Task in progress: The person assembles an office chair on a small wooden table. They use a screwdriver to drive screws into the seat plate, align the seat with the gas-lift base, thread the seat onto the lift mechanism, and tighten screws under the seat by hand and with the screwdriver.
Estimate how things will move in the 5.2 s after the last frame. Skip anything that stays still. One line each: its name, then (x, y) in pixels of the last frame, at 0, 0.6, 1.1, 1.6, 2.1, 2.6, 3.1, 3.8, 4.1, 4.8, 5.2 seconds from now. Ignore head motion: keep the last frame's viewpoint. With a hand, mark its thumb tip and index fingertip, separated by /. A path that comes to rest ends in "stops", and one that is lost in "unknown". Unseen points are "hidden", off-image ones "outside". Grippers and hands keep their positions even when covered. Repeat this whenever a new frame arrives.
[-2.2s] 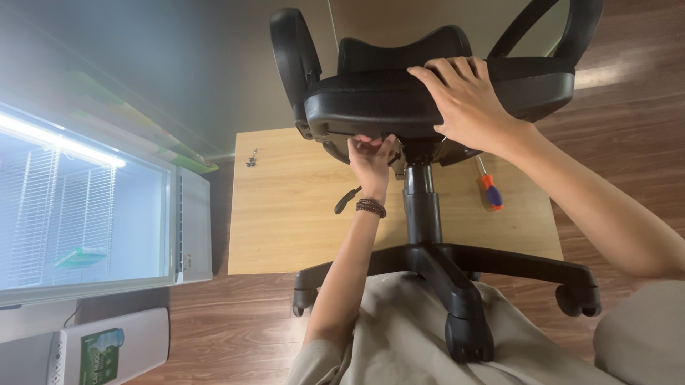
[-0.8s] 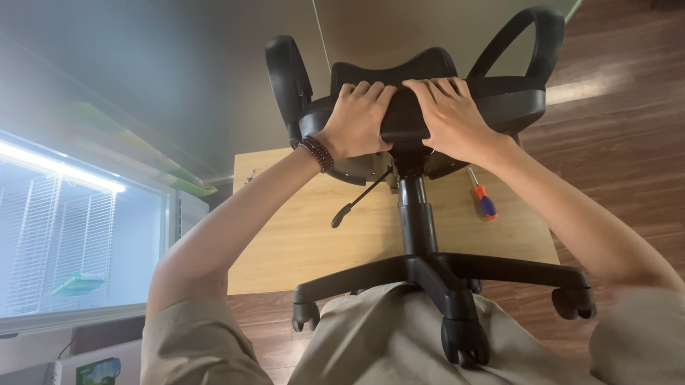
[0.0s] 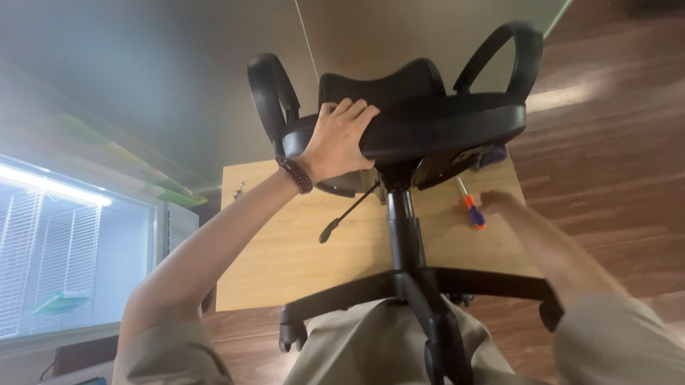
orange and blue screwdriver: (470, 202) (466, 210) (395, 225) (374, 225) (373, 224) (372, 223) (369, 224) (368, 221) (370, 223) (376, 224) (371, 228)
right hand: (467, 218)/(478, 216) (465, 222)/(474, 220) (414, 235)/(410, 223) (384, 229)/(383, 227) (383, 226)/(382, 221) (381, 224)/(377, 222) (377, 213)/(374, 215) (376, 203)/(364, 213) (381, 198)/(366, 211) (380, 201)/(377, 214) (383, 199)/(364, 212)

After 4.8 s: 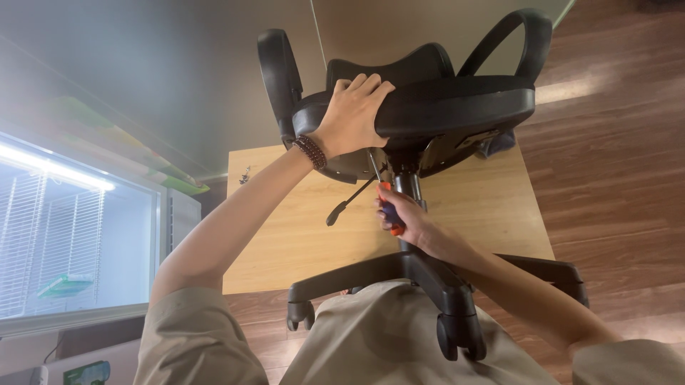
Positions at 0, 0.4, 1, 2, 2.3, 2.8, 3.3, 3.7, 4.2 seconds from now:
right hand: (384, 184)/(381, 197) (388, 181)/(367, 194) (385, 180)/(367, 191) (378, 179)/(377, 197) (386, 178)/(373, 194) stops

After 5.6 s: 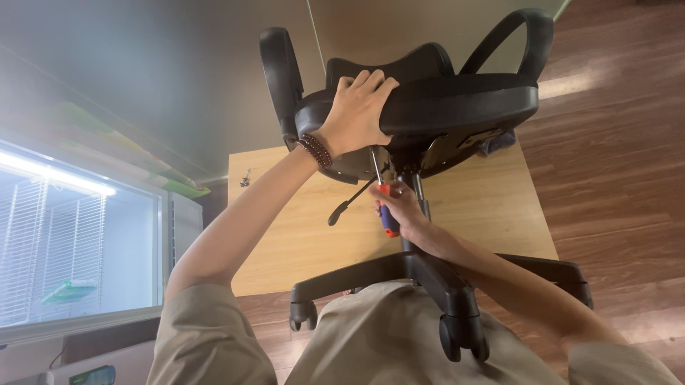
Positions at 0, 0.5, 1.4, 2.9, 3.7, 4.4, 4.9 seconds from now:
right hand: (376, 185)/(381, 189) (387, 177)/(376, 192) (385, 184)/(378, 198) (388, 183)/(374, 198) (389, 184)/(387, 197) (386, 189)/(387, 197) (390, 185)/(385, 197)

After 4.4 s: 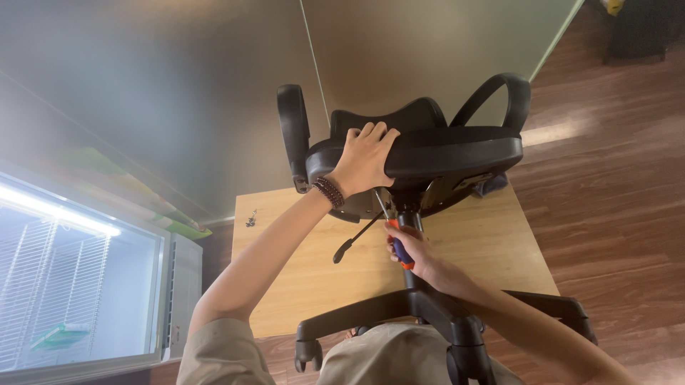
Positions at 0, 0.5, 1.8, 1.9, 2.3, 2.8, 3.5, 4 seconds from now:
right hand: (388, 226)/(389, 233) (391, 222)/(387, 234) (389, 221)/(383, 234) (386, 224)/(384, 235) (395, 217)/(376, 233) (386, 221)/(373, 235) (388, 221)/(374, 237) (381, 228)/(382, 237)

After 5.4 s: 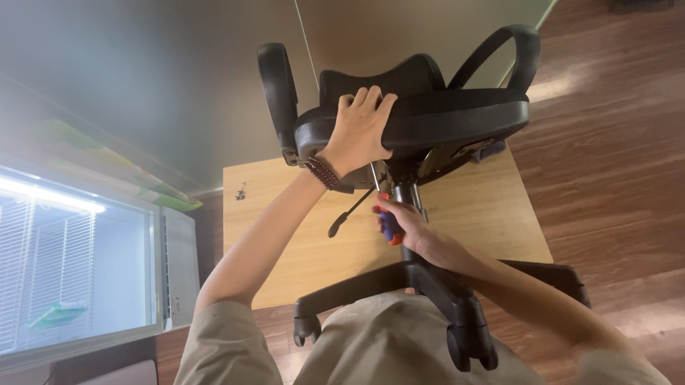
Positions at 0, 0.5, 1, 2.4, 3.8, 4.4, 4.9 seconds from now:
right hand: (381, 197)/(377, 206) (384, 193)/(377, 207) (383, 198)/(372, 207) (395, 193)/(378, 210) (388, 193)/(378, 211) (381, 202)/(382, 208) (388, 196)/(371, 211)

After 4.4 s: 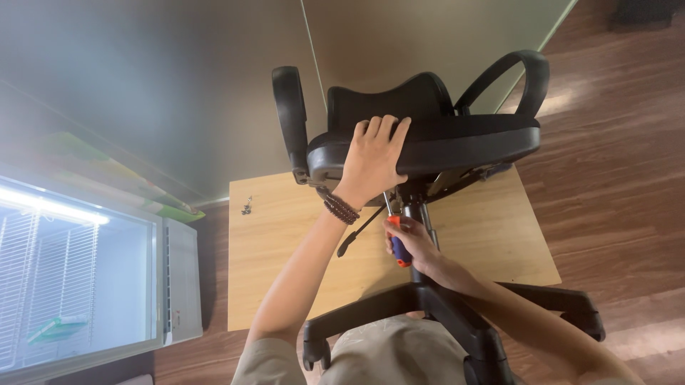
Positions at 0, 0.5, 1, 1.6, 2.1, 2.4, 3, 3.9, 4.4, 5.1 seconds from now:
orange and blue screwdriver: (395, 226) (392, 228) (394, 227) (397, 226) (397, 238) (367, 246) (378, 247) (383, 249) (444, 231) (476, 236)
small dark screw: hidden hidden hidden hidden hidden hidden hidden (244, 207) (313, 220) (448, 224)
left hand: (403, 176)/(405, 119) (403, 176)/(406, 120) (403, 177)/(406, 120) (403, 175)/(407, 119) (328, 223)/(322, 216) (288, 237)/(283, 225) (263, 216)/(251, 205) (260, 210)/(259, 212) (319, 218)/(318, 219) (447, 232)/(446, 215)
right hand: (389, 220)/(389, 226) (396, 214)/(378, 229) (398, 211)/(388, 229) (399, 210)/(389, 230) (392, 238)/(389, 247) (366, 252)/(369, 258) (373, 261)/(382, 258) (378, 262)/(387, 252) (427, 241)/(431, 234) (453, 232)/(446, 223)

